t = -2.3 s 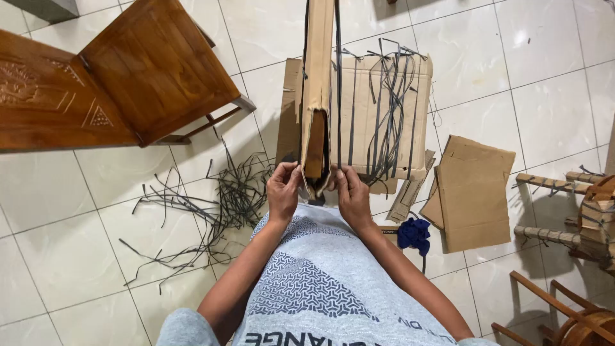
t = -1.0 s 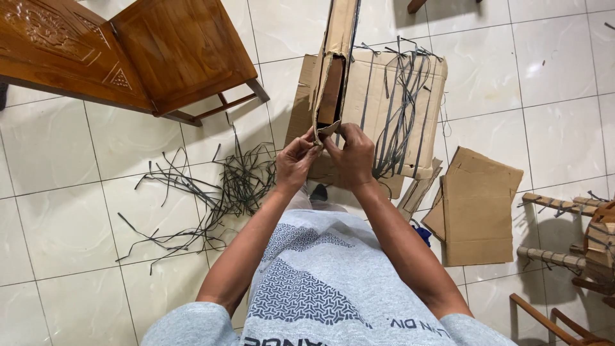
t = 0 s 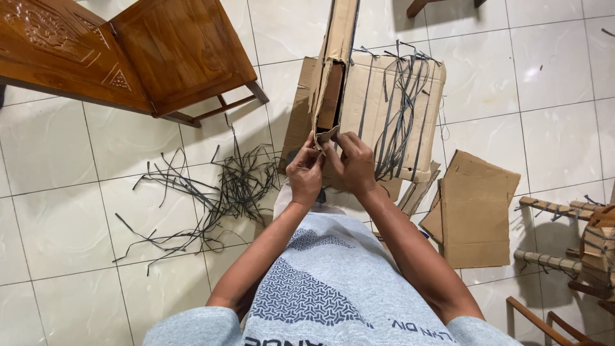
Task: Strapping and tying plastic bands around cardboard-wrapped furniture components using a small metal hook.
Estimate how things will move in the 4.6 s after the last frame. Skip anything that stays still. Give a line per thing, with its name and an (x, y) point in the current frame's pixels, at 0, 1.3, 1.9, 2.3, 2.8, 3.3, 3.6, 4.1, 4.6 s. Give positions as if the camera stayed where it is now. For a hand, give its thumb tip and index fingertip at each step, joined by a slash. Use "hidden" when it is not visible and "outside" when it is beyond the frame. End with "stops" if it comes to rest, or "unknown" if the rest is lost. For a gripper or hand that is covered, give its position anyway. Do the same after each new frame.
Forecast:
left hand: (323, 155)/(323, 155) (324, 176)/(322, 179) (346, 205)/(346, 209) (346, 206)/(345, 206) (313, 156)/(315, 148) (314, 148)/(322, 148) (318, 154)/(325, 145) (323, 147)/(322, 149) (322, 148)/(323, 149)
right hand: (325, 143)/(331, 141) (326, 144)/(330, 133) (321, 145)/(326, 140) (315, 153)/(321, 155) (319, 154)/(321, 158) (323, 163)/(327, 168) (323, 171)/(319, 182) (328, 174)/(320, 177) (328, 176)/(326, 170)

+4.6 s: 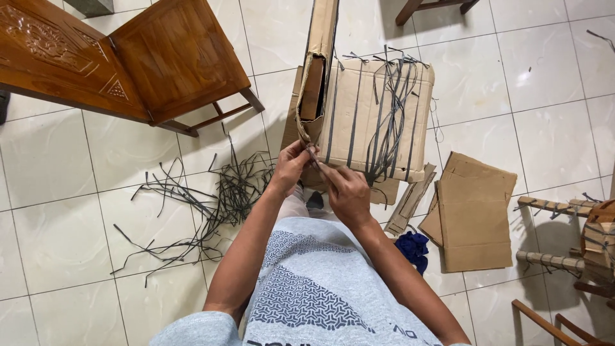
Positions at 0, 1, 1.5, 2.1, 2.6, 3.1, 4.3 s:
long grey plastic band: (328, 88) (327, 90) (324, 92) (328, 90) (328, 88) (325, 91) (301, 87)
left hand: (315, 148)/(316, 148) (306, 144)/(309, 145) (296, 144)/(301, 149) (296, 147)/(304, 148) (300, 149)/(305, 150) (301, 162)/(300, 158) (297, 150)/(299, 151)
right hand: (322, 174)/(320, 168) (320, 154)/(323, 176) (344, 120)/(348, 139) (315, 152)/(319, 148) (314, 150)/(313, 151) (306, 161)/(304, 156) (299, 159)/(302, 162)

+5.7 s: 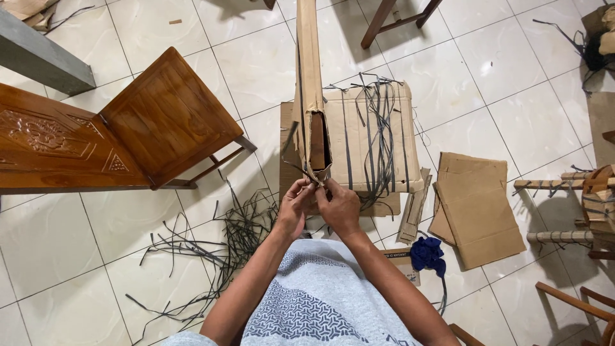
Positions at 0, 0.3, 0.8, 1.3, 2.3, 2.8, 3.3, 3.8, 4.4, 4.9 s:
long grey plastic band: (303, 125) (303, 124) (306, 123) (305, 124) (319, 121) (321, 115) (324, 118) (324, 117) (332, 118) (331, 119)
left hand: (314, 186)/(313, 183) (313, 190)/(314, 184) (314, 199)/(316, 188) (317, 209)/(305, 215) (264, 155)/(281, 166) (262, 150)/(277, 159) (253, 158)/(272, 164) (249, 164)/(269, 167) (304, 202)/(320, 209) (310, 198)/(328, 211)
right hand: (321, 187)/(320, 189) (318, 188)/(323, 194) (320, 189)/(321, 192) (319, 189)/(322, 192) (315, 195)/(313, 190) (329, 194)/(325, 190) (340, 198)/(337, 196) (344, 199)/(340, 197) (345, 201)/(333, 196) (326, 209)/(317, 201)

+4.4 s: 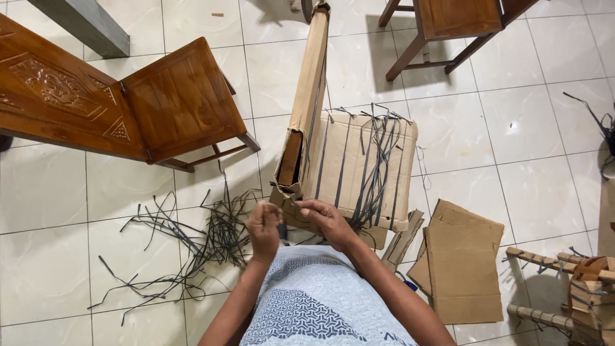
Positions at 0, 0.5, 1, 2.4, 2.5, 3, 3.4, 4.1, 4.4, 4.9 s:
left hand: (264, 202)/(278, 213) (264, 198)/(278, 215) (256, 190)/(276, 200) (274, 190)/(276, 187) (275, 190)/(276, 186) (274, 191)/(277, 187) (273, 193)/(276, 190) (269, 190)/(274, 187) (271, 190)/(272, 187) (271, 194)/(273, 193)
right hand: (303, 211)/(293, 203) (283, 214)/(276, 205) (281, 201)/(281, 200) (283, 192)/(282, 193) (287, 191)/(283, 192) (287, 192)/(283, 191) (284, 193)/(282, 193) (280, 195)/(277, 194) (276, 200)/(276, 200) (273, 198)/(272, 200)

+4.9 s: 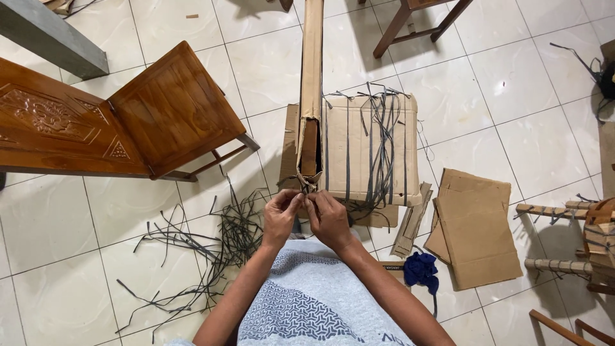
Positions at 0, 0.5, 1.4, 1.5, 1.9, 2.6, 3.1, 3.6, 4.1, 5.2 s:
long grey plastic band: (322, 130) (320, 127) (321, 128) (322, 128) (319, 129) (320, 127) (319, 126) (319, 126) (318, 123) (321, 107)
short thin grey strap piece: hidden hidden hidden hidden hidden hidden hidden hidden (313, 200) (319, 222)
left hand: (303, 196)/(305, 193) (296, 188)/(300, 192) (281, 170)/(286, 172) (281, 169)/(285, 172) (282, 161)/(285, 167) (287, 173)/(286, 168) (279, 166)/(286, 168) (286, 159)/(288, 164) (288, 153)/(290, 159) (329, 184)/(306, 150)
right hand: (307, 199)/(306, 201) (307, 195)/(305, 195) (322, 191)/(319, 191) (321, 192)/(319, 192) (324, 198)/(318, 200) (325, 202)/(321, 202) (325, 203)/(320, 205) (323, 204)/(317, 210) (321, 212)/(315, 210) (322, 232)/(320, 231)

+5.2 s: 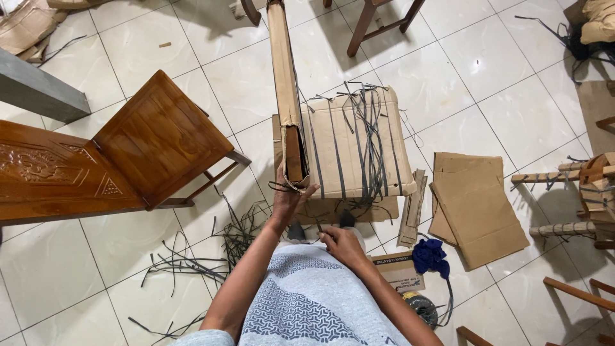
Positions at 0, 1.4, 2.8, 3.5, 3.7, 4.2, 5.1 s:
bunch of loose grey plastic straps: (369, 146) (369, 146) (369, 146) (369, 146) (369, 146) (377, 153) (390, 141)
short thin grey strap piece: (319, 228) (400, 206) (422, 192) (388, 180) hidden hidden hidden
left hand: (322, 189)/(294, 160) (313, 190)/(303, 196) (340, 236)/(335, 235) (342, 233)/(340, 232) (339, 234)/(337, 233) (341, 231)/(339, 231) (382, 182)/(380, 182)
right hand: (324, 237)/(322, 236) (391, 219)/(385, 218) (415, 213)/(411, 216) (388, 187)/(389, 181) (386, 184)/(387, 178) (388, 181)/(389, 178) (404, 154)/(401, 146)

